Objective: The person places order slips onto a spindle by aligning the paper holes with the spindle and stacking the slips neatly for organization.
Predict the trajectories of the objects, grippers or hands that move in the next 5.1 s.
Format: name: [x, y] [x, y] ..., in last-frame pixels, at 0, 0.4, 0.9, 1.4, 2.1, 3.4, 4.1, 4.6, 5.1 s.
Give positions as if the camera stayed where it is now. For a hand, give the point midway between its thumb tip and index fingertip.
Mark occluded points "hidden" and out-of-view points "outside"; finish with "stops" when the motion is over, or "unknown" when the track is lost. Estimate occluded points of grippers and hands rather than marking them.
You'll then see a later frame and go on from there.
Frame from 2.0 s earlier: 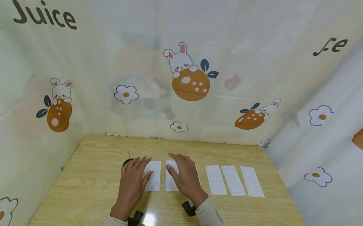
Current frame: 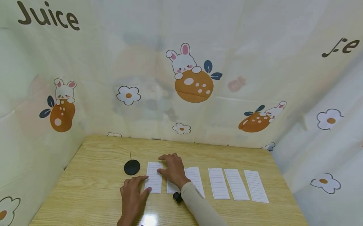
white lined paper slip: [154, 178] [154, 178] [154, 177] [153, 178] [152, 174] [143, 166] [141, 166] [137, 164] [133, 161]
left hand: [156, 180] [156, 180] [156, 181] [156, 181] [152, 180] [142, 172] [138, 170] [132, 165] [127, 161]
right hand: [165, 163] [165, 164] [164, 164] [165, 163] [167, 158] [163, 156] [162, 155] [160, 156] [157, 156]

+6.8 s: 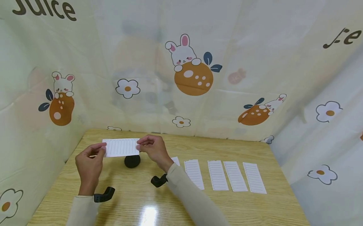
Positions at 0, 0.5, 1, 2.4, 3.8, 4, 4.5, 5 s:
white lined paper slip: [121, 148] [120, 148] [120, 149] [122, 155] [124, 162] stops
left hand: [113, 144] [112, 144] [113, 146] [116, 152] [119, 159] stops
right hand: [144, 144] [143, 144] [142, 145] [143, 152] [144, 157] stops

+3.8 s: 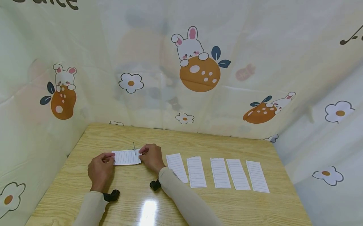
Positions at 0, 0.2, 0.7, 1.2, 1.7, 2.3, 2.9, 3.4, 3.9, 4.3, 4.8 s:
left hand: [121, 155] [122, 154] [122, 156] [123, 156] [129, 158] [140, 160] [152, 163] [163, 168] [171, 170] [175, 172] [179, 173]
right hand: [147, 153] [147, 154] [147, 154] [147, 155] [148, 152] [151, 150] [159, 148] [165, 147] [168, 146] [173, 145] [177, 147]

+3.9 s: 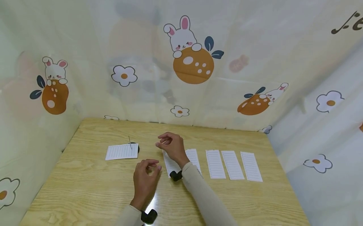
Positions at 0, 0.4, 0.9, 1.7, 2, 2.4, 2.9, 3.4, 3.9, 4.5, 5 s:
white lined paper slip: [171, 164] [171, 164] [171, 164] [171, 164] [171, 164] [171, 164] [170, 160] [171, 160] [171, 161] [168, 158] [164, 152]
left hand: [166, 163] [171, 164] [174, 166] [176, 167] [177, 167] [177, 169] [177, 169] [177, 169] [176, 169] [173, 165] [170, 160]
right hand: [164, 140] [168, 139] [172, 140] [176, 144] [178, 145] [178, 146] [178, 148] [178, 148] [181, 147] [181, 143] [182, 138]

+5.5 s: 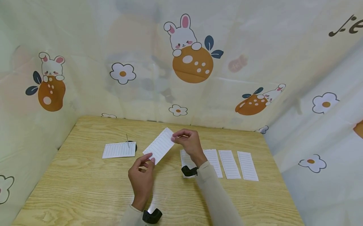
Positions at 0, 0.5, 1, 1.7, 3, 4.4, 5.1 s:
white lined paper slip: [159, 146] [154, 144] [151, 142] [150, 143] [137, 139] [125, 136] [120, 135]
left hand: [160, 155] [153, 152] [148, 149] [144, 147] [130, 141] [118, 136] [113, 135]
right hand: [179, 137] [175, 137] [174, 136] [172, 137] [160, 135] [148, 133] [143, 131]

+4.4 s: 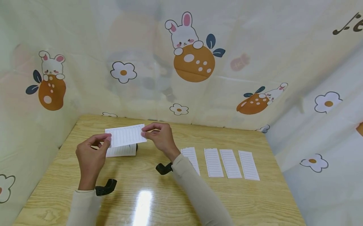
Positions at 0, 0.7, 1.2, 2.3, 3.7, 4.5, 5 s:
white lined paper slip: [126, 136] [121, 134] [118, 134] [115, 134] [117, 137] [119, 141] [119, 144]
left hand: [119, 135] [113, 134] [110, 134] [108, 133] [110, 136] [112, 140] [113, 143]
right hand: [149, 132] [144, 131] [141, 130] [138, 131] [139, 134] [140, 138] [140, 141]

